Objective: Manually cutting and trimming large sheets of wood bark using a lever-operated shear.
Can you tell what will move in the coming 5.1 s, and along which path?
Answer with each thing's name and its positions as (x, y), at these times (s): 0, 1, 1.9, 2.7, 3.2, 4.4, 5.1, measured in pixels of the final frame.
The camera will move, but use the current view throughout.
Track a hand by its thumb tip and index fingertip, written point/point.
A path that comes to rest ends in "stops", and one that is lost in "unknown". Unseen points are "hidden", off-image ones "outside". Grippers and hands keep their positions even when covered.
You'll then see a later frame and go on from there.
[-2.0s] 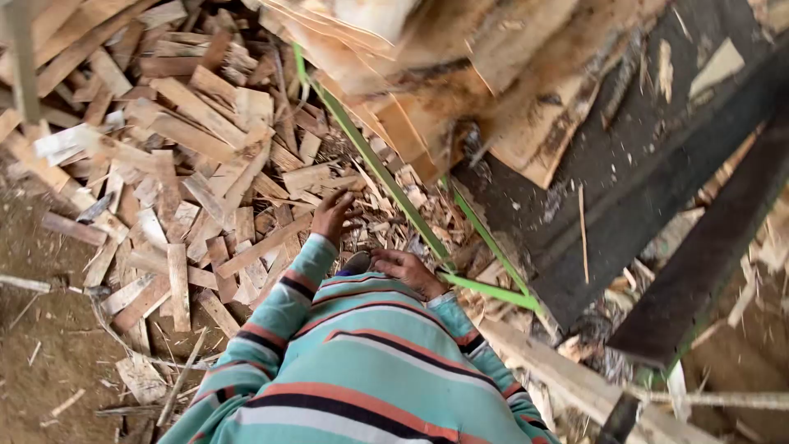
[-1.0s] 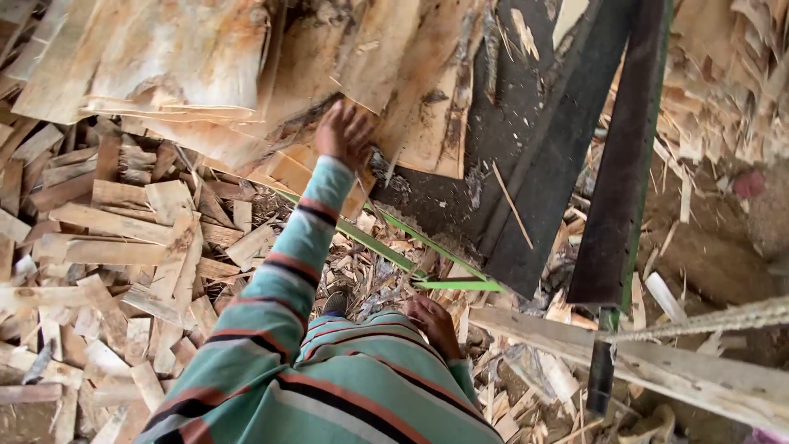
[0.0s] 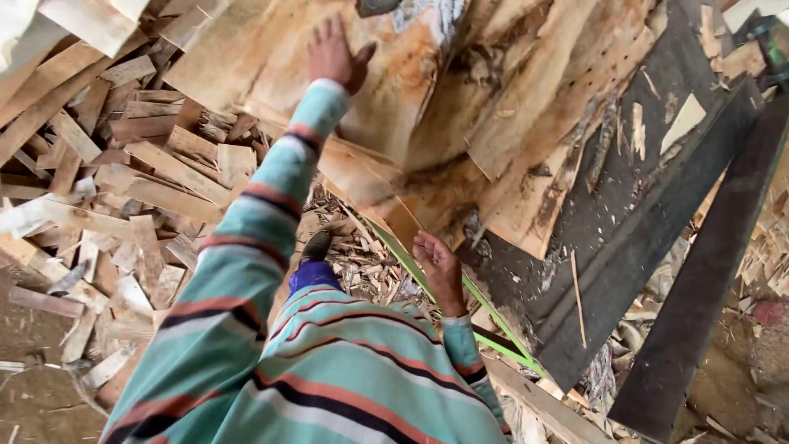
large knotted bark veneer sheet: (351, 68) (351, 68) (351, 68) (385, 89) (423, 83) (470, 120) (465, 61)
dark bark scrap: (380, 6) outside hidden hidden hidden hidden hidden
left hand: (375, 51)/(337, 18) outside (360, 107)/(320, 65) (285, 88)/(272, 84) (366, 70)/(362, 50) (506, 94)/(515, 67) (470, 94)/(465, 56)
right hand: (415, 251)/(418, 236) (472, 173)/(473, 155) unknown

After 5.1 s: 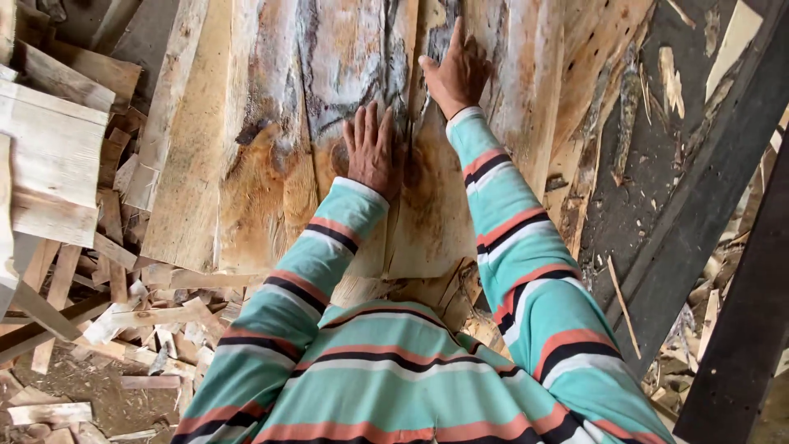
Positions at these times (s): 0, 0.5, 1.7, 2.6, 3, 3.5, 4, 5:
large knotted bark veneer sheet: (382, 123) (382, 123) (382, 123) (382, 123) (411, 188) (405, 193) (421, 196) (414, 198)
left hand: (406, 144)/(387, 106) (392, 144)/(374, 104) (344, 210)/(294, 182) (350, 223)/(331, 204) (358, 220)/(329, 194) (343, 213)/(334, 186) (465, 263)/(449, 211) (422, 319)/(424, 265)
right hand: (427, 55)/(464, 14) (428, 38)/outside (550, 230)/(548, 213) (385, 283)/(414, 234) (364, 301)/(376, 246) (348, 292)/(381, 235) (482, 273)/(462, 246) (500, 230)/(503, 215)

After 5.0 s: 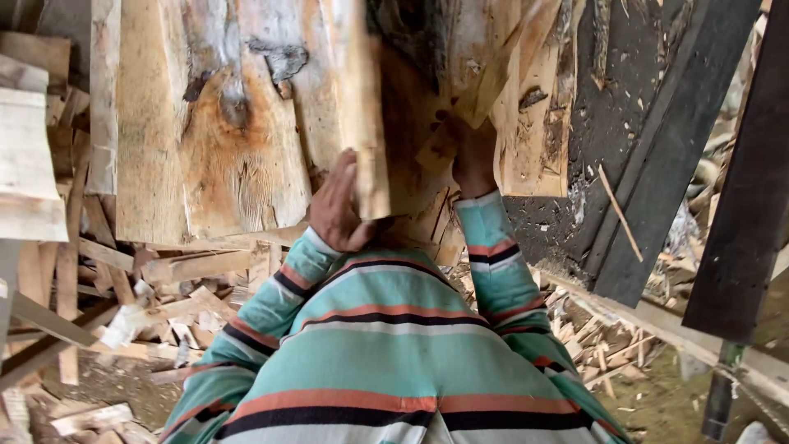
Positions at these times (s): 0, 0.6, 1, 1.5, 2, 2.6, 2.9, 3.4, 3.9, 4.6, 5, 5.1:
large knotted bark veneer sheet: (345, 105) (319, 99) (316, 97) (304, 102) (299, 85) (266, 108) (282, 123) (290, 122) (316, 128) (317, 108) (306, 116) (306, 116)
pointed orange veneer piece with grey tip: (240, 154) (240, 154) (240, 154) (240, 154) (240, 154) (240, 154) (240, 154) (211, 165) (125, 188) (187, 172) stops
tan and grey bark scrap: hidden (430, 6) (438, 2) (655, 10) hidden hidden hidden hidden hidden hidden hidden hidden
narrow grey bark scrap: hidden hidden hidden (450, 13) outside (758, 49) hidden hidden hidden hidden hidden hidden
left hand: (378, 226)/(364, 166) (331, 223)/(332, 201) (325, 214)/(322, 195) (292, 209)/(287, 188) (293, 205)/(294, 191) (365, 226)/(341, 164) (405, 223)/(396, 163) (308, 204)/(287, 175) (121, 235)/(111, 215) (243, 180)/(213, 156) (406, 144)/(362, 95) (410, 137)/(381, 95)
right hand: (446, 118)/(446, 100) (396, 41)/(416, 1) (435, 40)/outside (628, 13)/outside (424, 31)/outside (757, 65)/(702, 47) (411, 158)/(415, 127) (437, 134)/(442, 114) (494, 138)/(495, 111) (447, 165)/(501, 118) (437, 199)/(465, 143) (435, 207)/(468, 153)

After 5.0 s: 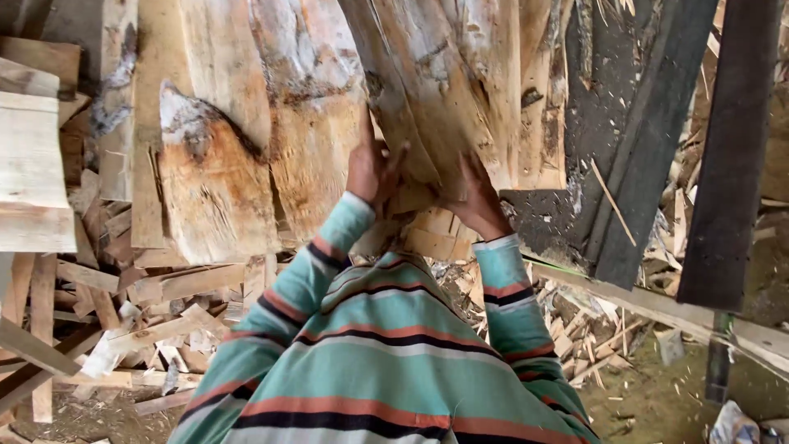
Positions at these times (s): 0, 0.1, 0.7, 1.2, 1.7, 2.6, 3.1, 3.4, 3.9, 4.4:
long orange and grey veneer strip: (419, 86) (423, 91) (571, 155) (593, 202) (608, 231) (597, 248) (604, 252) (630, 263) (626, 253) (642, 228)
green shear lever with dark blade: (734, 173) (734, 173) (734, 173) (734, 173) (734, 173) (734, 173) (734, 173) (734, 173) (734, 173) outside
left hand: (405, 148)/(364, 104) (409, 143)/(381, 105) (629, 275)/(622, 210) (509, 254)/(503, 239) (492, 276)/(515, 277) (506, 319)/(509, 317) (531, 313)/(537, 301) (553, 315)/(558, 302) (551, 316)/(561, 309) (573, 267)/(569, 264)
right hand: (435, 203)/(459, 149) (434, 210)/(463, 158) (541, 255)/(548, 234) (537, 265)/(531, 259) (623, 284)/(648, 284) (631, 237)/(656, 222) (635, 311)/(645, 304) (642, 318)/(631, 309) (631, 312)/(628, 313) (772, 367)/(735, 346)

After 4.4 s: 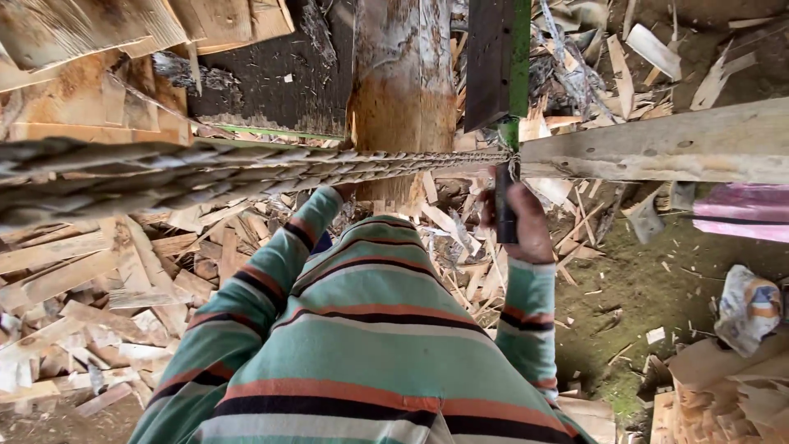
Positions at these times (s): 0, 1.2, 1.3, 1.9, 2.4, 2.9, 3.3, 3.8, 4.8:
long orange and grey veneer strip: (402, 86) (368, 76) (368, 76) (359, 87) (387, 69) (402, 97) (402, 97) (409, 86) (413, 91)
green shear lever with dark blade: (503, 74) (506, 55) (517, 50) (516, 78) (529, 80) (513, 82) (514, 86) (512, 85) (467, 102)
thin wooden splinter: (410, 90) (410, 90) (410, 90) (407, 89) (350, 17) (327, 126) hidden hidden hidden
left hand: (368, 162)/(366, 161) (340, 125)/(330, 116) (337, 126)/(309, 104) (399, 99)/(390, 66) (366, 60)/(360, 16) (314, 105)/(313, 91) (304, 147)/(281, 130) (378, 124)/(376, 121) (386, 90)/(378, 93)
right hand: (519, 184)/(491, 177) (474, 195)/(484, 187) (481, 193)/(492, 189) (480, 193)/(491, 190) (484, 195)/(495, 196) (483, 194)/(494, 184) (484, 195)/(497, 177) (483, 200)/(506, 167) (439, 209)/(454, 196)

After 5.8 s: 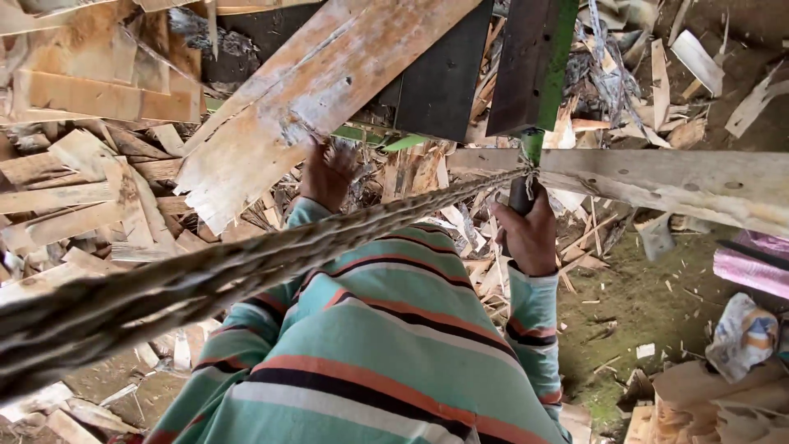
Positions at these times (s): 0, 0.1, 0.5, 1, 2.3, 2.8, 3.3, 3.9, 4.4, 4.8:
long orange and grey veneer strip: (327, 86) (324, 76) (275, 93) (296, 9) outside outside (377, 1) (387, 33) (422, 74) (409, 31)
green shear lever with dark blade: (536, 80) (537, 76) (530, 74) (542, 94) (474, 86) (534, 51) (546, 45) (541, 90) stops
left hand: (317, 139)/(339, 140) (294, 129)/(313, 125) (215, 97)/(232, 87) outside outside outside (345, 19)/outside (346, 5)/(347, 4) outside outside
right hand: (496, 201)/(515, 184) (499, 201)/(516, 183) (494, 199)/(512, 180) (502, 200)/(522, 186) (438, 196)/(453, 189) (491, 199)/(503, 202) (510, 167)/(519, 171) (401, 135)/(399, 128) (438, 197)/(437, 190) (487, 157)/(492, 148)

